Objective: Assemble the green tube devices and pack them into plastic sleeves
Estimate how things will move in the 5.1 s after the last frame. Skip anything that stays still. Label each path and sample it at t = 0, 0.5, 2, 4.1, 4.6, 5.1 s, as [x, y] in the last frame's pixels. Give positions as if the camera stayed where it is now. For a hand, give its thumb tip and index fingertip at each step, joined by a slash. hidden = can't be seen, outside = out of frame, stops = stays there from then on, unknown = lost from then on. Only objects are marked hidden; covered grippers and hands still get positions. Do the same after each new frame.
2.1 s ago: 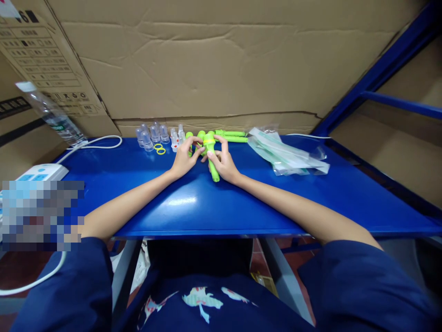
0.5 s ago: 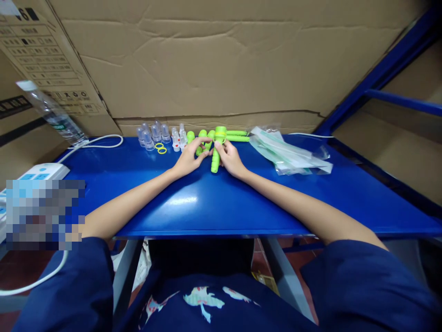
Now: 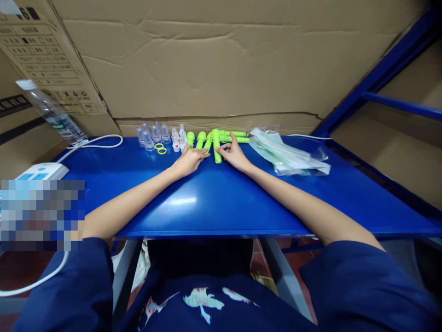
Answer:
green tube device: [233, 139] [233, 139] [225, 141] hidden [217, 157] [219, 157]
yellow plastic ring: [162, 150] [162, 150] hidden [209, 140] [210, 142] [213, 141]
left hand: [202, 158]/[211, 157] [205, 158]/[209, 159] [165, 141]/[167, 135] [209, 145]/[213, 136] [206, 143]/[212, 135] [207, 149]/[212, 135]
right hand: [213, 148]/[221, 132] [213, 150]/[211, 141] [227, 148]/[228, 141] unknown

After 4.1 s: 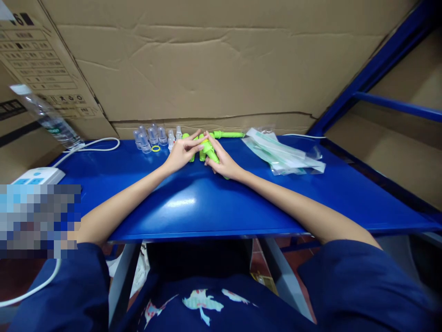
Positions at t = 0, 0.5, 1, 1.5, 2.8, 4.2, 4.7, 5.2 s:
yellow plastic ring: [205, 141] [206, 143] [209, 142] [211, 142] [212, 143] [215, 146] stops
left hand: [206, 146]/[210, 138] [203, 144]/[208, 136] [204, 150]/[209, 136] [205, 154]/[211, 136] [205, 158]/[210, 141] [205, 161]/[209, 147] [205, 161]/[210, 144] [203, 160]/[211, 143]

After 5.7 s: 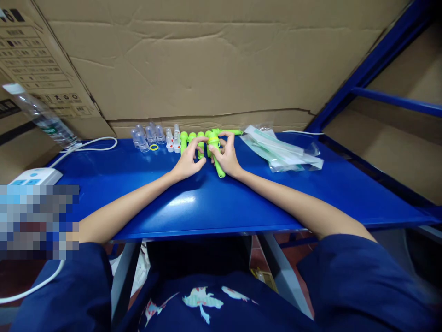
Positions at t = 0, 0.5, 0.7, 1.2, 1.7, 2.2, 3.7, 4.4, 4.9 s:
green tube device: [217, 157] [213, 158] [213, 154] [215, 156] [214, 155] [214, 154] [214, 154] [225, 146] [218, 152]
yellow plastic ring: [213, 143] [210, 143] [209, 141] [211, 142] [211, 141] [213, 139] [213, 138] [224, 137] hidden
left hand: [202, 159]/[209, 142] [202, 156]/[208, 141] [202, 155]/[206, 141] [202, 156]/[208, 140] [203, 157]/[207, 141] [202, 159]/[210, 139] [202, 156]/[207, 140] [161, 138]/[161, 136] [157, 148]/[158, 143]
right hand: [207, 145]/[217, 137] [203, 150]/[212, 138] [206, 146]/[212, 137] [203, 151]/[215, 139] [203, 150]/[214, 139] [206, 148]/[212, 138] [203, 150]/[216, 138] [220, 143]/[226, 134] [228, 139]/[226, 133]

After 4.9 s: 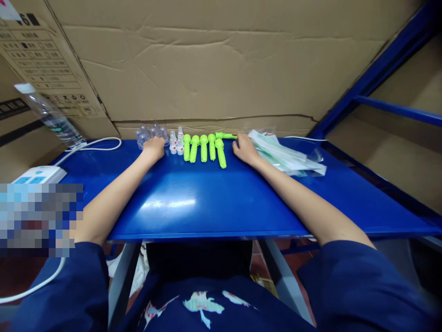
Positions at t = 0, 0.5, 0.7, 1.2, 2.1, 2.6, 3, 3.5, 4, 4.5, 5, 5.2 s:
green tube device: [229, 136] [229, 135] [230, 138] [231, 141] [241, 126] [213, 149] [213, 155] [216, 159] stops
yellow plastic ring: hidden hidden hidden hidden [164, 129] [194, 132] [196, 134] [202, 140] [205, 142] [209, 142] stops
left hand: [160, 149]/[161, 145] [165, 155]/[164, 148] [165, 156]/[165, 151] [157, 156]/[164, 152] [162, 131]/[166, 126] [196, 133]/[193, 127] [199, 134]/[196, 131] [205, 149]/[204, 141] [209, 148]/[204, 143] [208, 143]/[203, 132] [206, 144]/[206, 144] [206, 150]/[209, 149]
right hand: [231, 142]/[229, 136] [231, 145]/[232, 134] [232, 142]/[233, 131] [230, 145]/[229, 140] [237, 128]/[237, 124] [207, 152]/[209, 145] [203, 156]/[207, 150] [203, 157]/[204, 141] [203, 157]/[204, 142] [201, 154]/[208, 141] [202, 152]/[210, 142] [203, 151]/[211, 141]

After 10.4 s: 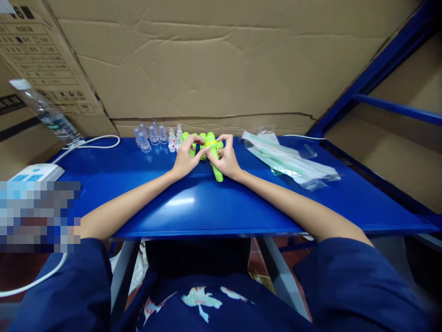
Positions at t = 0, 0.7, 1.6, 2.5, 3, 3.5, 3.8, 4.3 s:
green tube device: [215, 158] [212, 158] [214, 161] [237, 138] [228, 147] [228, 147] [226, 140] [237, 146]
yellow plastic ring: [211, 144] [209, 142] [210, 146] [240, 121] [228, 130] hidden hidden hidden
left hand: [210, 148]/[204, 144] [206, 146]/[204, 142] [211, 147]/[206, 146] [185, 133]/[183, 128] [181, 135]/[180, 136] [184, 138]/[180, 135] stops
right hand: [202, 152]/[215, 143] [209, 147]/[206, 142] [201, 155]/[210, 146] [232, 129]/[235, 119] [218, 148]/[221, 133] [222, 140]/[220, 132] [217, 139]/[217, 133] [198, 163]/[191, 155]

